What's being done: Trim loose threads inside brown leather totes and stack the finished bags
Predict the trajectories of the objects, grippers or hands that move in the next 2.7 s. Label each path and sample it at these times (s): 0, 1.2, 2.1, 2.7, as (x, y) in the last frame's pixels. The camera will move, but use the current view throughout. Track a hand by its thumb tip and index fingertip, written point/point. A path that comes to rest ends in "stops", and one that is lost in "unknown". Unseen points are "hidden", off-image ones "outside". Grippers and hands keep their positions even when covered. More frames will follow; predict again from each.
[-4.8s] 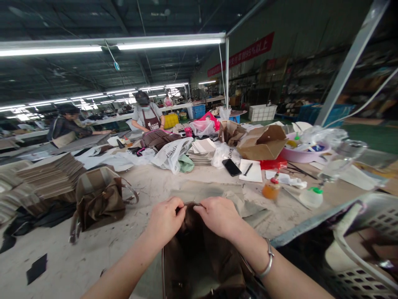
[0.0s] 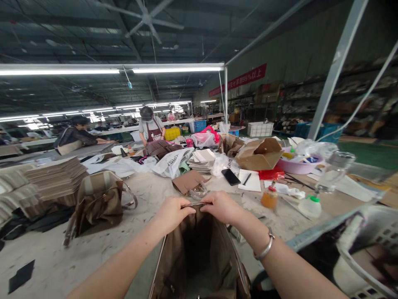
brown leather tote bag: (199, 257) (193, 263) (201, 260) (200, 259)
left hand: (194, 210)/(192, 215) (192, 217)/(191, 210) (190, 208)/(194, 213) (194, 209)/(197, 208)
right hand: (203, 208)/(198, 209) (195, 208)/(199, 211) (197, 212)/(199, 197) (198, 204)/(197, 209)

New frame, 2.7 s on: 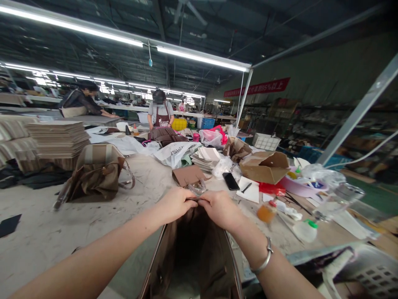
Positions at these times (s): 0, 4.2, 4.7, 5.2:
brown leather tote bag: (194, 257) (202, 236) (192, 254) (189, 266)
left hand: (197, 205)/(199, 204) (167, 209)/(166, 206) (174, 283)/(149, 234) (146, 256)/(163, 226)
right hand: (201, 201)/(199, 206) (249, 291)/(230, 257) (220, 283)/(214, 255) (234, 267)/(221, 239)

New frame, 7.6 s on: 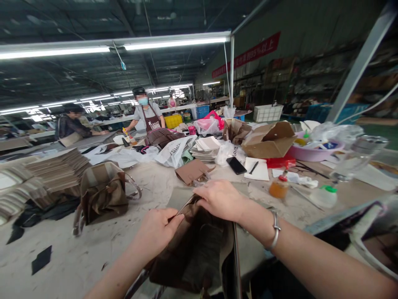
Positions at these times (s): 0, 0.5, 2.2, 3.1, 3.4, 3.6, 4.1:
brown leather tote bag: (198, 251) (197, 247) (195, 247) (212, 251) stops
left hand: (181, 215)/(172, 230) (183, 216)/(175, 227) (199, 191)/(195, 199) (225, 217)/(227, 208) (221, 210)/(215, 207) (221, 204)/(213, 205) (219, 205)/(212, 203)
right hand: (201, 200)/(200, 197) (199, 195)/(200, 195) (236, 294)/(245, 232) (239, 215)/(235, 196) (237, 212)/(231, 204) (237, 210)/(232, 208) (226, 209)/(225, 204)

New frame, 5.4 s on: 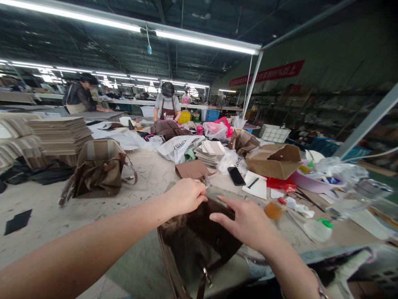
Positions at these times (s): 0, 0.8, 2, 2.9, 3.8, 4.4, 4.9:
brown leather tote bag: (198, 245) (202, 244) (205, 243) stops
left hand: (207, 199)/(200, 198) (190, 200)/(188, 194) (192, 195)/(196, 190) (192, 197)/(199, 196) (200, 192)/(201, 195) (198, 196)/(198, 180) (185, 198)/(177, 206)
right hand: (214, 212)/(217, 206) (215, 208)/(222, 217) (217, 211)/(219, 195) (208, 200)/(213, 204) (209, 198)/(212, 202) (206, 195)/(209, 199) (206, 197)/(211, 205)

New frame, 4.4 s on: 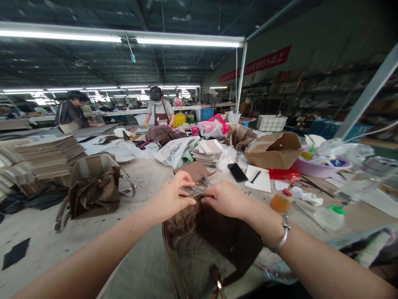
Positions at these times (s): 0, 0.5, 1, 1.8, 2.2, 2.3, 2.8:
brown leather tote bag: (208, 248) (208, 250) (212, 251) (215, 249) stops
left hand: (195, 202)/(193, 185) (181, 206)/(174, 216) (185, 203)/(184, 211) (186, 200)/(180, 209) (183, 200)/(180, 206) (183, 199)/(181, 206) (185, 205)/(179, 205)
right hand: (204, 200)/(208, 203) (204, 201)/(211, 209) (194, 203)/(202, 204) (194, 202)/(197, 201) (193, 200)/(200, 202) (192, 200)/(199, 203) (204, 202)/(205, 198)

